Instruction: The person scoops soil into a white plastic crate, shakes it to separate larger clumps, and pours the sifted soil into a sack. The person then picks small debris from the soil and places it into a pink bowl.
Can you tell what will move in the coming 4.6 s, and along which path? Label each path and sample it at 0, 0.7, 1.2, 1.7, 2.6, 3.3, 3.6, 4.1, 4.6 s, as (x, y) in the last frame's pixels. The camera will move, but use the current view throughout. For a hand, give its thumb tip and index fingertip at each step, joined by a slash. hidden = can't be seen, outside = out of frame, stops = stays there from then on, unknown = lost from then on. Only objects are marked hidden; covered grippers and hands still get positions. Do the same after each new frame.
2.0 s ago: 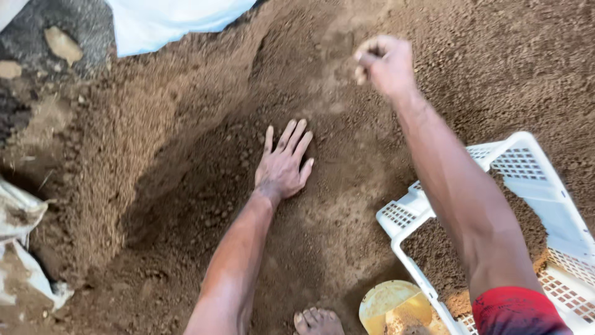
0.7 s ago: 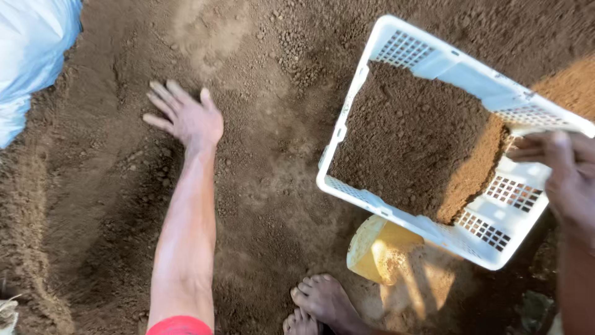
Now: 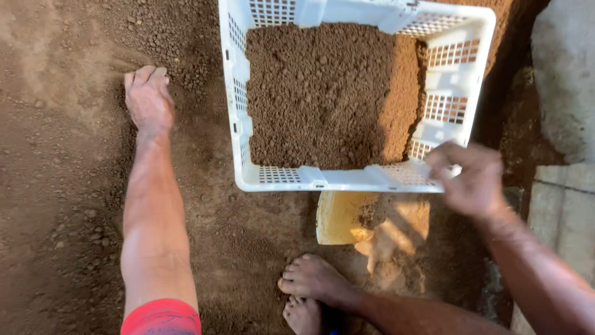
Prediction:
yellow plastic scoop: (349, 219) (416, 276) (412, 272) stops
left hand: (161, 67)/(166, 60) (295, 110)/(295, 112) (299, 108)/(304, 105) (276, 123)/(275, 118) (271, 121)/(272, 120) (251, 107)/(236, 88) (255, 107)/(241, 87) (253, 109)/(239, 89) (179, 89)/(166, 80)
right hand: (417, 172)/(415, 169) (390, 240)/(384, 238) (409, 133)/(405, 125) (404, 108)/(395, 103) (376, 131)/(376, 129) (275, 150)/(273, 145) (256, 144)/(251, 144) (257, 150)/(251, 149) (266, 134)/(267, 134)

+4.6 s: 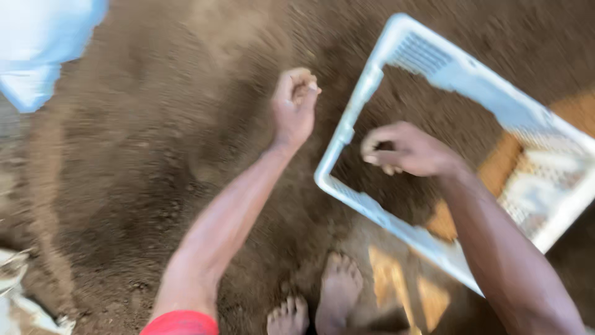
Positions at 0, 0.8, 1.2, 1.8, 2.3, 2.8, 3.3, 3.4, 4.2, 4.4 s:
white plastic crate: (456, 154) (456, 154) (456, 154) (456, 154) (456, 154) (425, 156) (426, 157) (428, 159) (454, 172) (479, 212)
left hand: (313, 83)/(308, 72) (283, 85)/(252, 61) (283, 88)/(254, 62) (271, 89)/(256, 50) (299, 105)/(281, 98) (340, 102)/(313, 105) (355, 96)/(336, 112) (360, 96)/(343, 106) (398, 71)/(380, 83) (408, 96)/(403, 100)
right hand: (362, 156)/(361, 156) outside outside (269, 79)/(278, 78) (546, 207)/(588, 206) (504, 203)/(511, 210) (494, 219)/(489, 221) (492, 226)/(488, 229) (554, 225)/(532, 228) (572, 253)/(555, 249)

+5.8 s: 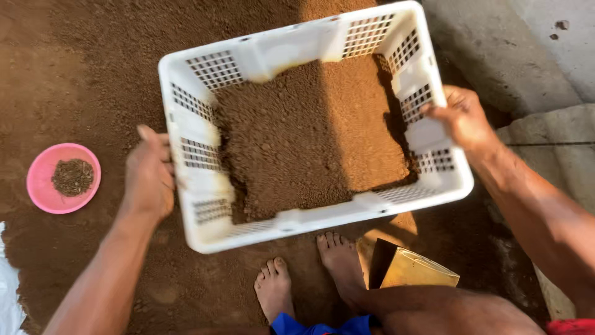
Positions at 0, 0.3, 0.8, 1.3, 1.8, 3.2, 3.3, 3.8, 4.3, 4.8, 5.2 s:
white plastic crate: (311, 130) (317, 129) (324, 128) (303, 124) (309, 127) (318, 122) (350, 111) (299, 115) (339, 130) (351, 140) (323, 150)
left hand: (151, 124)/(191, 136) (153, 116)/(194, 125) (171, 112)/(201, 122) (119, 111)/(172, 119) (137, 121)/(178, 126) (159, 125)/(195, 130) (193, 140)/(211, 143) (164, 120)/(177, 121) (208, 119)/(218, 119) (200, 130)/(208, 120) (178, 112)/(187, 110)
right hand: (433, 111)/(426, 105) (442, 112)/(431, 103) (440, 107)/(433, 105) (434, 112)/(424, 107) (452, 105)/(445, 102) (467, 127)/(464, 122) (477, 118)/(472, 115) (457, 128)/(456, 121) (465, 104)/(473, 62) (481, 108)/(470, 85) (464, 129)/(458, 103)

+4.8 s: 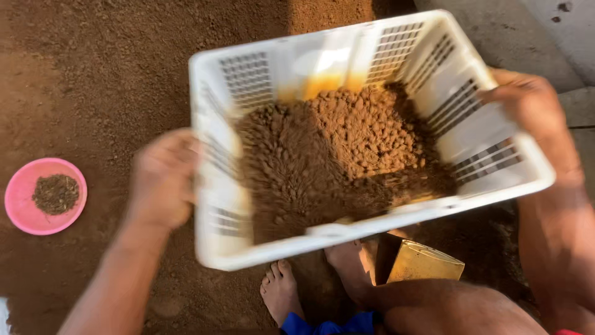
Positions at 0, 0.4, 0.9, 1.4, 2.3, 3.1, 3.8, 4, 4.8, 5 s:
white plastic crate: (353, 144) (326, 157) (301, 152) (338, 134) (401, 110) (469, 57) outside outside outside outside
left hand: (196, 145)/(203, 132) (172, 129)/(181, 125) (158, 156)/(160, 137) (185, 173)/(182, 153) (217, 140)/(254, 134) (298, 146)/(300, 118) (299, 102)/(301, 79) (287, 68)/(282, 38) (220, 48)/(193, 7) (200, 95)/(180, 64)
right hand: (478, 101)/(467, 78) (464, 124)/(456, 97) (474, 134)/(480, 83) (471, 117)/(474, 72) (518, 111)/(517, 71) (585, 56)/(590, 10) outside outside outside outside

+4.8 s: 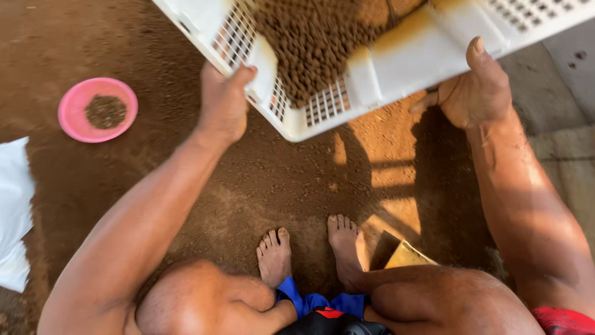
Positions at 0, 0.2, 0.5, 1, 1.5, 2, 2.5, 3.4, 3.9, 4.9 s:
white plastic crate: (372, 23) (326, 7) (222, 12) outside outside outside outside outside (224, 34) (436, 42)
left hand: (254, 71)/(244, 40) (229, 100)/(221, 74) (165, 143)/(156, 121) outside outside outside outside outside (41, 50)/(80, 28) (191, 75)/(230, 74)
right hand: (476, 51)/(436, 38) (423, 46)/(389, 46) (320, 65)/(309, 69) outside outside outside outside outside outside (453, 32)/(431, 15)

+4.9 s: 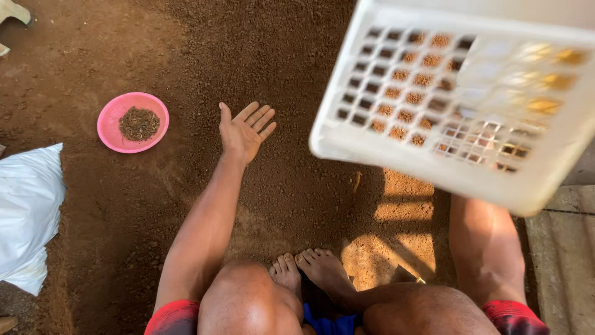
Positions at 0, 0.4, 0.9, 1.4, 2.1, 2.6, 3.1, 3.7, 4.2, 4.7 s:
white plastic crate: (460, 93) (362, 106) (530, 113) (386, 104) (392, 113) (381, 114) (407, 99) (360, 113) (339, 109) (318, 98)
left hand: (219, 102)/(255, 102) (248, 114)/(293, 111) (232, 92)/(267, 87) (249, 110)/(286, 101) (254, 104)/(297, 97) (258, 102)/(311, 91) (243, 103)/(278, 96) (256, 118)/(286, 116) (250, 122)/(273, 121) (254, 118)/(274, 120)
right hand: (478, 86)/(457, 67) (424, 106)/(402, 101) (532, 76)/(504, 54) (456, 105)/(429, 98) (464, 108)/(435, 102) (455, 114)/(425, 110) (446, 118)/(416, 116) (422, 124)/(395, 127) (465, 67)/(439, 70) (332, 97)/(336, 54)

